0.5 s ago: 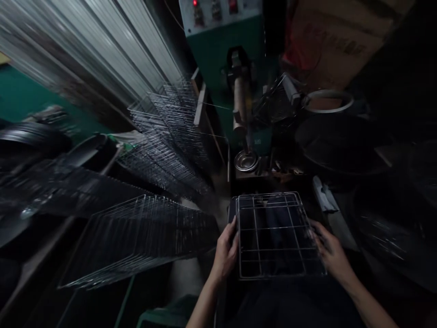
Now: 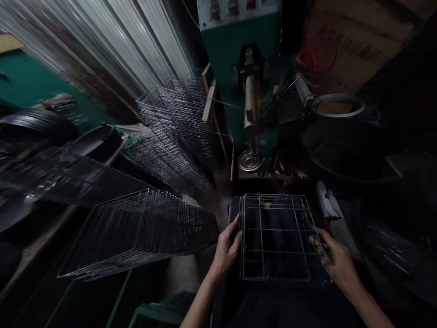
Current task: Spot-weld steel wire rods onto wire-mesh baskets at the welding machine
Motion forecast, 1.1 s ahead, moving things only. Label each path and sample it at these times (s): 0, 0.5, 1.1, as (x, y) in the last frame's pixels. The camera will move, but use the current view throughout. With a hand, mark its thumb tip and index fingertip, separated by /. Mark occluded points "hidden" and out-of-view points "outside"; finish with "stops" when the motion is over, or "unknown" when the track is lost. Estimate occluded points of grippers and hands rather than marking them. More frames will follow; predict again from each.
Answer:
left hand: (242, 229)/(241, 213) (243, 230)/(242, 213) (241, 268)/(241, 215)
right hand: (313, 245)/(307, 227) (306, 233)/(300, 222) (321, 272)/(311, 232)

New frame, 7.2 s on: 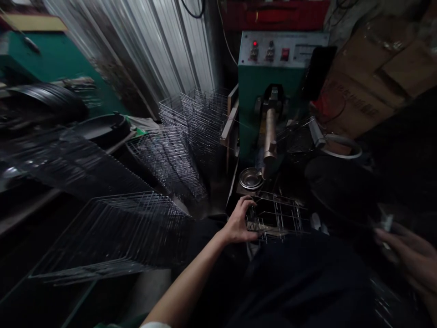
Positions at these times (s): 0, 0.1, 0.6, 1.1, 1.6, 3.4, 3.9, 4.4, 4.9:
wire-mesh basket: (274, 219) (277, 218) (279, 206) (277, 200) (279, 195) (281, 194) (281, 185) (279, 182) (276, 180)
bunch of short steel rods: (387, 232) (348, 227) (292, 222) (278, 217) (275, 208) hidden (272, 198) (271, 192) (273, 189)
left hand: (259, 235)/(256, 206) (261, 233)/(259, 206) (263, 227)/(260, 201) (263, 221)/(262, 197) (264, 216)/(261, 191) (267, 200)/(263, 177) (266, 202)/(258, 173) (265, 198)/(258, 171) (264, 196)/(256, 169)
right hand: (362, 227)/(358, 223) (343, 223)/(337, 220) (280, 219)/(271, 217) (275, 216)/(262, 206) (276, 207)/(262, 199) (273, 203)/(266, 198) (272, 195)/(263, 194) (268, 189)/(262, 188) (268, 185)/(266, 186)

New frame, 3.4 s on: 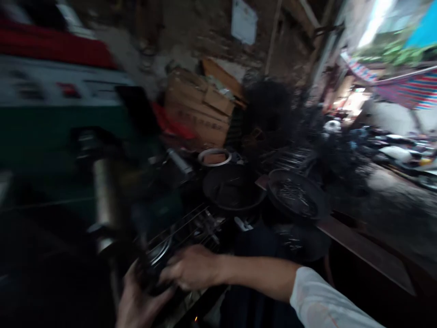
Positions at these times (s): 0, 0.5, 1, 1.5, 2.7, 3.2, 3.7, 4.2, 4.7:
wire-mesh basket: (183, 251) (173, 247) (167, 245) (162, 246) (157, 254) (155, 252) (171, 251) (136, 307) (178, 284)
bunch of short steel rods: hidden (166, 279) (160, 273) (158, 268) (159, 259) (158, 258) (194, 256) (199, 283) (177, 315)
left hand: (170, 277)/(146, 253) (169, 283)/(131, 258) (164, 280)/(130, 254) (162, 279)/(124, 254) (152, 274)/(116, 247) (149, 276)/(116, 243) (156, 308)/(130, 286) outside (173, 326)/(137, 289)
right hand: (175, 280)/(161, 284) (165, 274)/(148, 289) (154, 272)/(143, 282) (148, 270)/(146, 275) (151, 258)/(147, 262) (147, 261)/(146, 265) (188, 266)/(195, 256) (191, 297)/(197, 292) (170, 318)/outside

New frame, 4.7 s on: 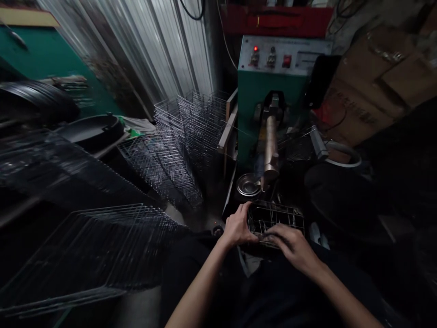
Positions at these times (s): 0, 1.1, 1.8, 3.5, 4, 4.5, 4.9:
wire-mesh basket: (276, 223) (286, 206) (284, 199) (271, 205) (255, 204) (262, 223) (275, 216)
bunch of short steel rods: (274, 239) (279, 226) (275, 215) hidden hidden hidden (288, 237)
left hand: (259, 239)/(252, 202) (269, 223)/(258, 190) (267, 214)/(257, 184) (251, 229)/(240, 200) (239, 231)/(232, 201) (254, 242)/(250, 203) (262, 234)/(255, 199)
right hand: (271, 236)/(263, 235) (276, 221)/(263, 213) (272, 209)/(262, 204) unknown

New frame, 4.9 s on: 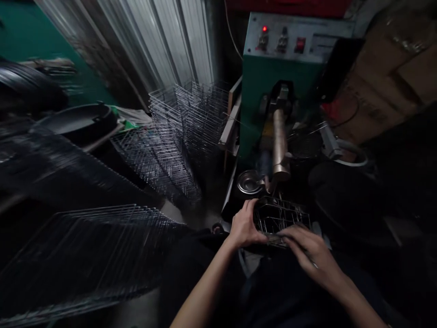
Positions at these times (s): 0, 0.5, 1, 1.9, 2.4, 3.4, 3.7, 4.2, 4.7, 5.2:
wire-mesh basket: (281, 221) (286, 219) (289, 210) (289, 210) (283, 201) (279, 196) (278, 198) (279, 197) (274, 204) (254, 207)
bunch of short steel rods: (299, 248) (282, 240) (286, 234) (284, 231) (282, 215) (283, 201) (283, 202) (283, 201) (311, 220) (318, 243)
left hand: (266, 239)/(259, 200) (270, 235)/(262, 199) (272, 226)/(262, 192) (269, 222)/(262, 188) (267, 210)/(260, 182) (268, 199)/(258, 172) (266, 199)/(258, 172) (268, 199)/(259, 172) (256, 223)/(245, 199) (233, 223)/(226, 198)
right hand: (287, 243)/(275, 236) (281, 238)/(267, 227) (279, 226)/(268, 221) (276, 221)/(269, 220) (273, 207)/(270, 207) (277, 195)/(276, 197) (277, 194)/(275, 198) (276, 194)/(274, 197) (304, 219)/(304, 210) (309, 244)/(305, 238)

